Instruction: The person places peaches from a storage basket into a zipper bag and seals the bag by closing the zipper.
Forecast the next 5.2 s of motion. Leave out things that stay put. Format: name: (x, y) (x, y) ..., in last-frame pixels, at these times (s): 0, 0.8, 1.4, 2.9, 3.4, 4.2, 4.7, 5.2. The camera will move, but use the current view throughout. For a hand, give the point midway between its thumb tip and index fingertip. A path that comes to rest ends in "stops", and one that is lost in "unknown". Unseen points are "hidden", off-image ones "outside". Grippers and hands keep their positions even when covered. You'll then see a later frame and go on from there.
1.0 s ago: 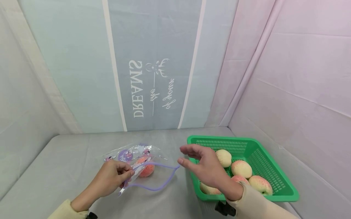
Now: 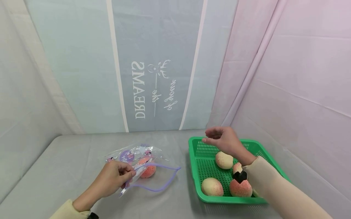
pale yellow peach with pink blush: (224, 160) (224, 160) (224, 160) (224, 161) (224, 161) (223, 161) (219, 158) (215, 153)
right hand: (207, 138) (216, 144) (220, 153) (226, 157) (226, 158) (225, 159) (222, 156) (219, 151)

